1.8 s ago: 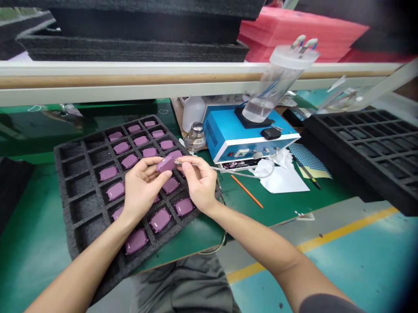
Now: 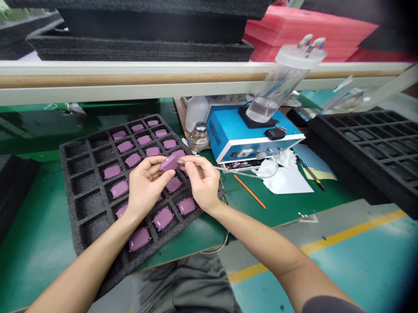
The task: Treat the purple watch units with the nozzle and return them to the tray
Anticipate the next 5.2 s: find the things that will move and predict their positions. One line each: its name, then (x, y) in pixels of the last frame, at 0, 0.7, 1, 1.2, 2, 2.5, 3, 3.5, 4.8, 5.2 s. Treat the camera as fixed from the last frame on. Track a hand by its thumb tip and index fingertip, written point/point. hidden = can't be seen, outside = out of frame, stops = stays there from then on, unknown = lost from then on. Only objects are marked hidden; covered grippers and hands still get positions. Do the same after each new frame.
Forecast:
metal nozzle with clear tube: (182, 162) (182, 161) (184, 168) (179, 173) (178, 189) (178, 181) (182, 166) (182, 165) (182, 161) (182, 160)
purple watch unit: (172, 161) (173, 161) (152, 162) (108, 163) (107, 159) stops
purple watch unit: hidden hidden hidden hidden hidden outside (162, 164) (167, 166) (171, 161) (173, 160)
left hand: (178, 171)/(168, 160) (179, 172)/(168, 161) (147, 167)/(146, 157) (104, 165)/(106, 156) unknown
right hand: (188, 163)/(183, 162) (187, 163)/(183, 161) (189, 169)/(186, 167) (185, 174)/(185, 172) (183, 186)/(183, 184) (183, 178)/(183, 176) (189, 166)/(187, 165) (188, 167)/(185, 164) (187, 162)/(184, 161) (187, 162)/(183, 160)

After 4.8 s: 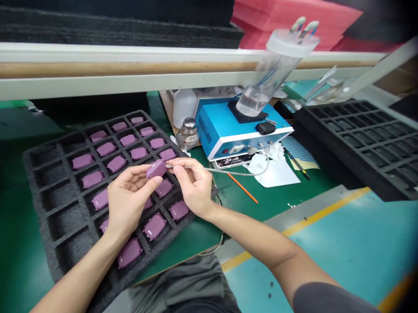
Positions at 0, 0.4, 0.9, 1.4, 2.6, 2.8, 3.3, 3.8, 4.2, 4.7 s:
metal nozzle with clear tube: (170, 166) (170, 166) (170, 164) (170, 165) (170, 165) (170, 165) (164, 169) (166, 180) (167, 193) (166, 188)
purple watch unit: (156, 170) (158, 168) (159, 167) (157, 169) (157, 169) (157, 169) (151, 172) (69, 159) (72, 151) (72, 151)
left hand: (163, 178)/(152, 167) (164, 178)/(152, 166) (164, 176)/(152, 165) (164, 177)/(152, 166) (163, 178)/(152, 166) (164, 178)/(152, 166) (164, 179)/(154, 168) (67, 154)/(69, 149) (74, 175)/(54, 161) outside
right hand: (175, 168)/(172, 166) (175, 167)/(171, 164) (175, 166)/(170, 164) (175, 167)/(171, 165) (175, 167)/(170, 165) (175, 167)/(170, 165) (174, 169)/(170, 167) (172, 180)/(172, 177) (171, 190)/(172, 186) (172, 185)/(174, 182)

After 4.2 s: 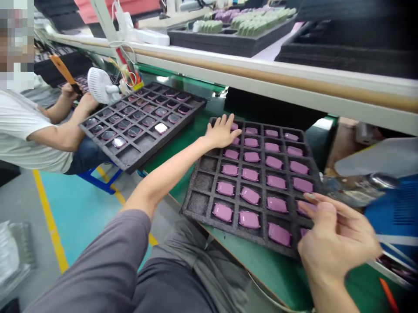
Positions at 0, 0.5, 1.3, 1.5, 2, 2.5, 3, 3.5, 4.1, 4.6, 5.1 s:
metal nozzle with clear tube: (311, 198) (312, 195) (330, 185) (330, 185) (327, 185) (327, 185) (327, 185) (332, 183) stops
purple watch unit: (161, 128) (164, 121) (306, 176) (307, 177) (307, 177) (306, 177) (306, 176) (309, 173) stops
left hand: (235, 132)/(230, 117) (165, 128)/(170, 122) (307, 186)/(298, 171) (307, 188)/(299, 172) (305, 188)/(299, 172) (305, 187)/(299, 172) (306, 188)/(299, 172) (308, 185)/(300, 168) stops
right hand: (326, 200)/(321, 198) (329, 198)/(322, 198) (344, 194)/(335, 188) (342, 193)/(335, 186) (340, 192)/(333, 187) (341, 193)/(333, 187) (340, 192)/(332, 188) (342, 188)/(333, 183) stops

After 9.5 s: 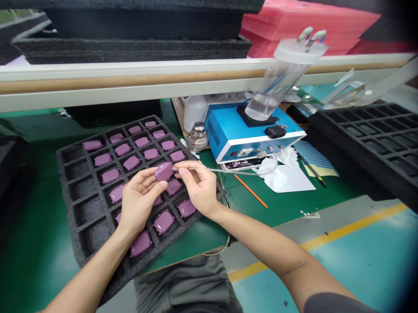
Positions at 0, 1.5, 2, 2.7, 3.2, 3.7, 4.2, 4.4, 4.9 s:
metal nozzle with clear tube: (177, 169) (176, 170) (182, 177) (176, 195) (175, 196) (176, 179) (172, 180) stops
purple watch unit: (165, 171) (163, 172) (134, 207) (123, 267) stops
purple watch unit: hidden hidden outside outside outside (163, 179) (167, 179) stops
left hand: (170, 182)/(161, 169) (170, 186)/(160, 171) (130, 233)/(129, 209) (86, 293)/(88, 258) outside (168, 186)/(162, 174) (173, 187)/(168, 177) stops
right hand: (181, 169)/(177, 168) (181, 171)/(177, 169) (189, 174)/(185, 173) (178, 189)/(182, 182) (178, 187)/(178, 185) (184, 180)/(178, 177) (180, 182)/(173, 180) stops

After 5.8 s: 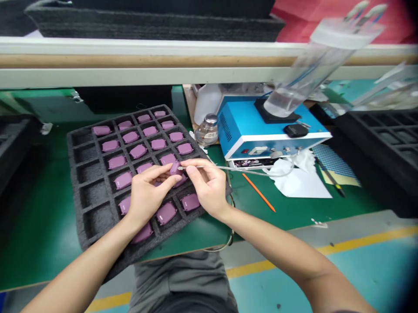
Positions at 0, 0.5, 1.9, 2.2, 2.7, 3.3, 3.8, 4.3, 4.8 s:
metal nozzle with clear tube: (182, 168) (185, 166) (184, 169) (184, 169) (191, 171) (188, 183) (187, 190) (189, 178) (183, 174)
purple watch unit: (176, 169) (177, 169) (177, 169) (177, 170) (171, 167) (117, 223) (104, 224) stops
purple watch unit: outside outside outside outside outside outside outside (160, 180) (177, 176)
left hand: (182, 177)/(176, 165) (184, 175)/(177, 165) (182, 176)/(175, 166) (182, 176)/(175, 166) (166, 174)/(163, 161) (108, 233)/(117, 218) outside/(6, 157) (164, 183)/(163, 173) (187, 184)/(179, 171)
right hand: (188, 167)/(184, 165) (191, 166)/(185, 166) (190, 169)/(185, 167) (189, 168)/(184, 167) (195, 171)/(190, 169) (193, 178)/(192, 176) (193, 181)/(199, 175) (198, 176)/(195, 173) (192, 177)/(186, 173)

